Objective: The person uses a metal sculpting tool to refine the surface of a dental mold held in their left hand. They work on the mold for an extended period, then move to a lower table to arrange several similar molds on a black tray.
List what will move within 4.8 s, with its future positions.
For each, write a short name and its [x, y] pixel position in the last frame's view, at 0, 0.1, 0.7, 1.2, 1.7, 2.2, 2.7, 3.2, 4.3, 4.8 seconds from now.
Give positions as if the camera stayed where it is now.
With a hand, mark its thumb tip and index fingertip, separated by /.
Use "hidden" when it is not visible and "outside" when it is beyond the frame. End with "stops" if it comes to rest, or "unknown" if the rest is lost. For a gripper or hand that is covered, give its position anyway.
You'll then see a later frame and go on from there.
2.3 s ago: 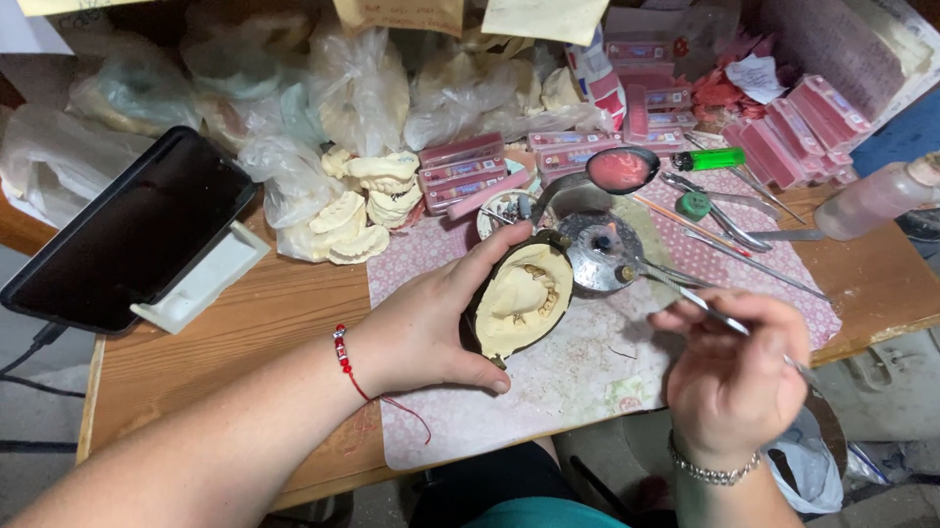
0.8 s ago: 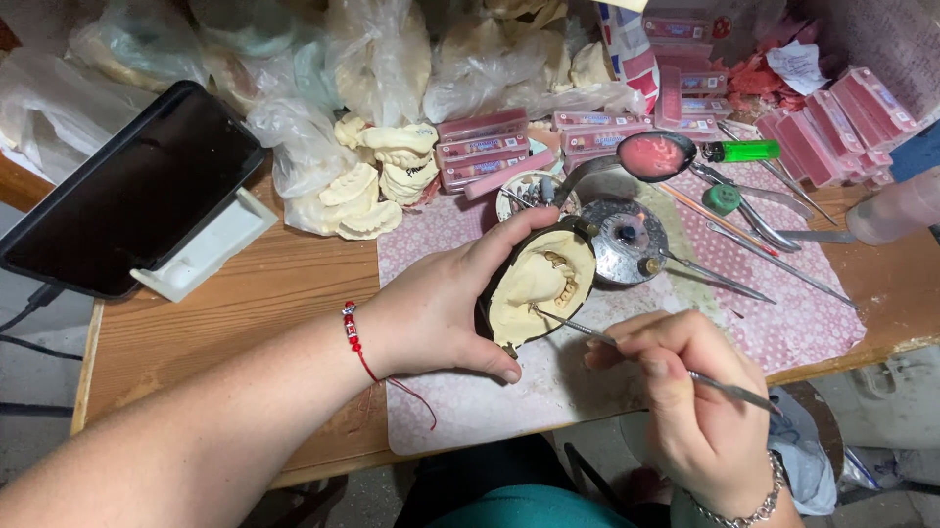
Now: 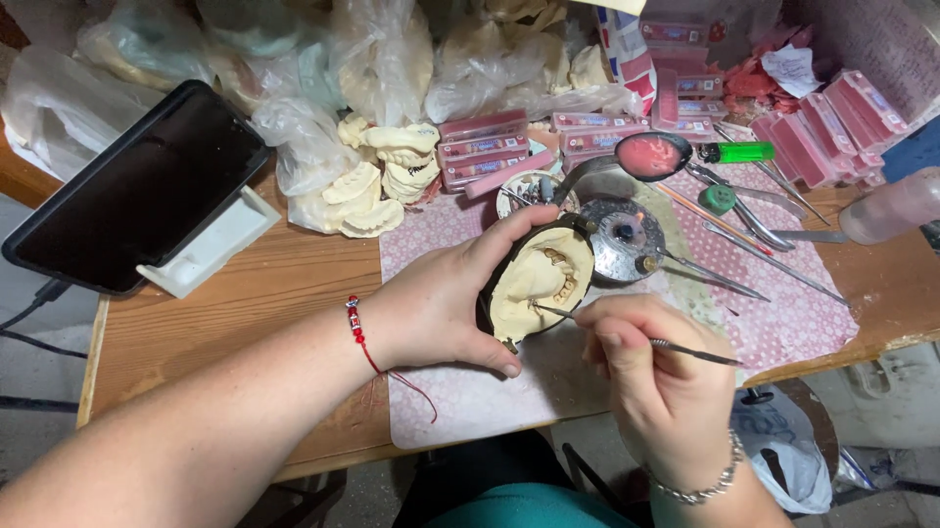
metal sculpting tool: [636, 336] [640, 337] [636, 318] [649, 301] [654, 341] [667, 352] [848, 312] [771, 205] [719, 197] [719, 197]
cream dental mold in metal flask: [538, 285] [538, 283] [536, 283] [536, 283] [537, 282] [537, 284] [536, 284] [538, 280] [661, 420] outside
left hand: [512, 378]/[553, 216] [509, 379]/[549, 215] [507, 377]/[547, 215] [507, 377]/[548, 215] [507, 378]/[549, 215] [505, 379]/[550, 216] [505, 375]/[547, 211] [511, 373]/[547, 209] outside/[590, 237] outside
right hand: [609, 318]/[580, 328] [612, 325]/[585, 352] [612, 308]/[582, 305] [629, 287]/[597, 306] [657, 337]/[599, 326] [683, 355]/[631, 350] [856, 338]/[846, 286] [788, 210]/[792, 202] outside outside

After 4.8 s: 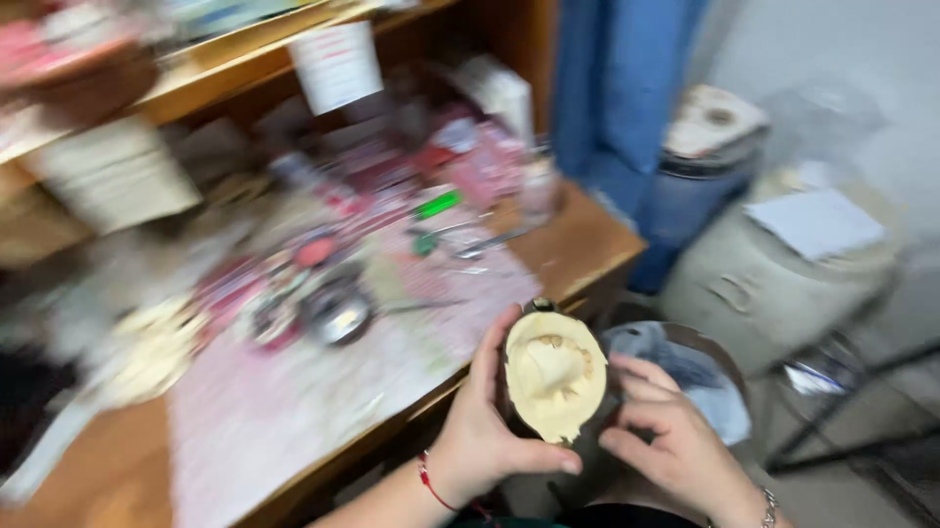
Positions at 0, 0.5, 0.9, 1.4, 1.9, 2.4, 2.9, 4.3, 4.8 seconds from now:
cream dental mold in metal flask: [554, 373] outside hidden hidden hidden hidden hidden hidden hidden
left hand: [569, 465]/[515, 310] outside unknown
right hand: [600, 435]/[617, 447] outside unknown

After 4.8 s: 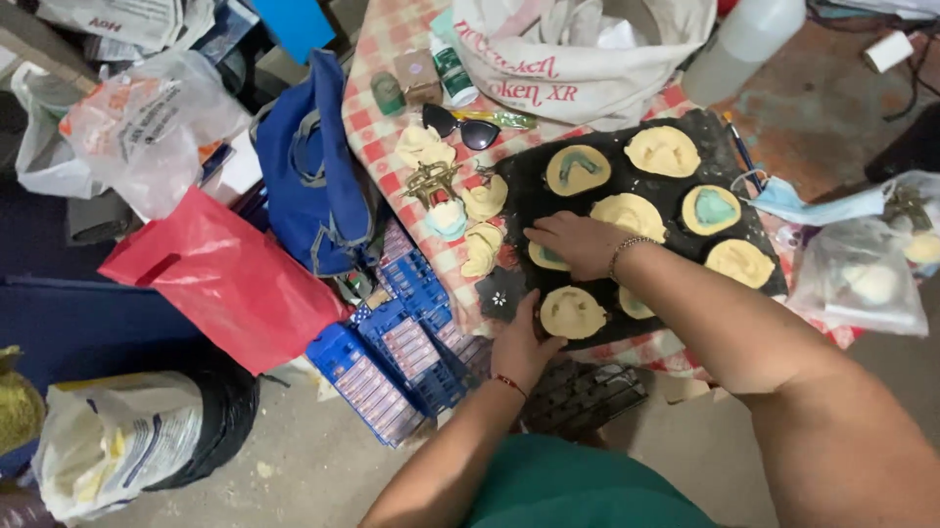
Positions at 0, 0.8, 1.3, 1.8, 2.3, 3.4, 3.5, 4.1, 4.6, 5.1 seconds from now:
cream dental mold with tooth row in metal flask: [627, 220] [627, 220] [627, 220] [627, 220] [627, 220] [646, 199] [651, 197] [632, 209] [625, 211] [626, 215]
left hand: [566, 339]/[534, 292] [560, 341]/[530, 287] [569, 354]/[540, 303] [622, 329]/[607, 283] [656, 284]/[608, 273] [644, 288]/[597, 269] [647, 288]/[598, 269] [651, 286]/[600, 263] [646, 280]/[599, 263] [642, 280]/[600, 261]
right hand: [580, 262]/[529, 232] [572, 261]/[518, 229] [620, 262]/[600, 190] [611, 252]/[597, 200] [605, 247]/[593, 201] [640, 236]/[613, 179] [646, 232]/[619, 179] [620, 242]/[599, 188] [613, 243]/[598, 196] [605, 248]/[608, 200]

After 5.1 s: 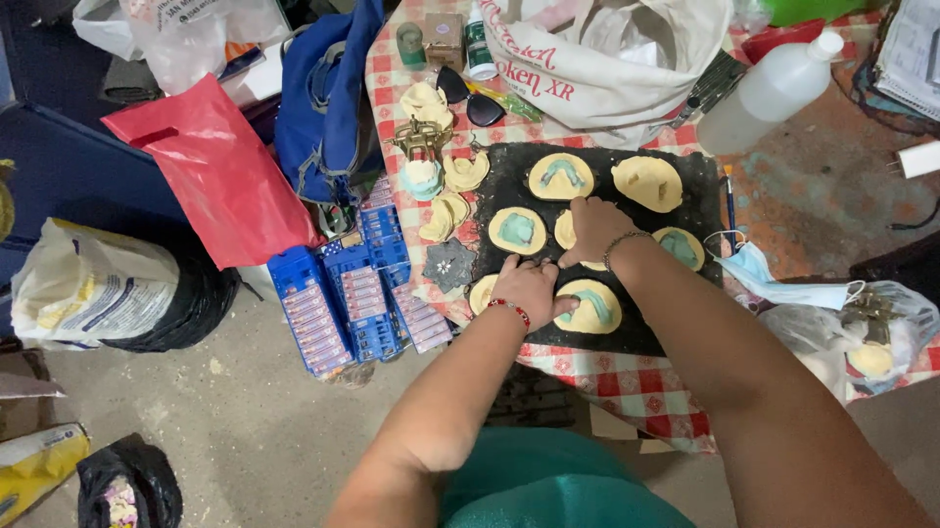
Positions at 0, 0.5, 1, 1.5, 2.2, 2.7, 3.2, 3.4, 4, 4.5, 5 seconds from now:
cream dental mold with tooth row in metal flask: [589, 236] [589, 244] [599, 248] [663, 206] [547, 337] [559, 396] [554, 401] [549, 396] [556, 389] [577, 369] [600, 485]
dental mold with teal U-shaped insert: [587, 307] [587, 307] [587, 307] [587, 307] [587, 307] [594, 309] [621, 367] [603, 311] [586, 244] stops
left hand: [577, 300]/[550, 272] [579, 297]/[549, 272] [578, 297]/[547, 268] [596, 289]/[558, 268] [510, 298]/[528, 310] [580, 363]/[560, 329] [573, 373]/[546, 327] [564, 365]/[538, 327] [566, 353]/[543, 315] [566, 321]/[564, 316] [630, 428]/[659, 438]
right hand: [559, 261]/[580, 217] [560, 274]/[572, 219] [573, 277]/[576, 221] [624, 242]/[639, 177] [579, 300]/[581, 248] [583, 335]/[572, 284] [603, 388]/[594, 335] [587, 337]/[584, 283] [574, 278]/[576, 216] [582, 276]/[584, 217] [666, 503]/[626, 456]

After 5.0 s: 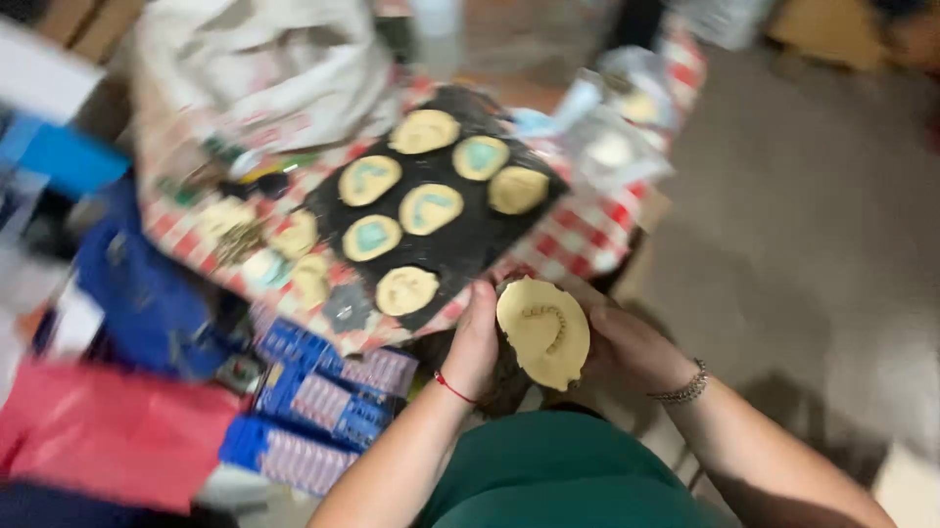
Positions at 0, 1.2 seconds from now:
cream dental mold with tooth row in metal flask: [543, 331] outside
left hand: [492, 267]/[533, 262] outside
right hand: [591, 301]/[557, 303] outside

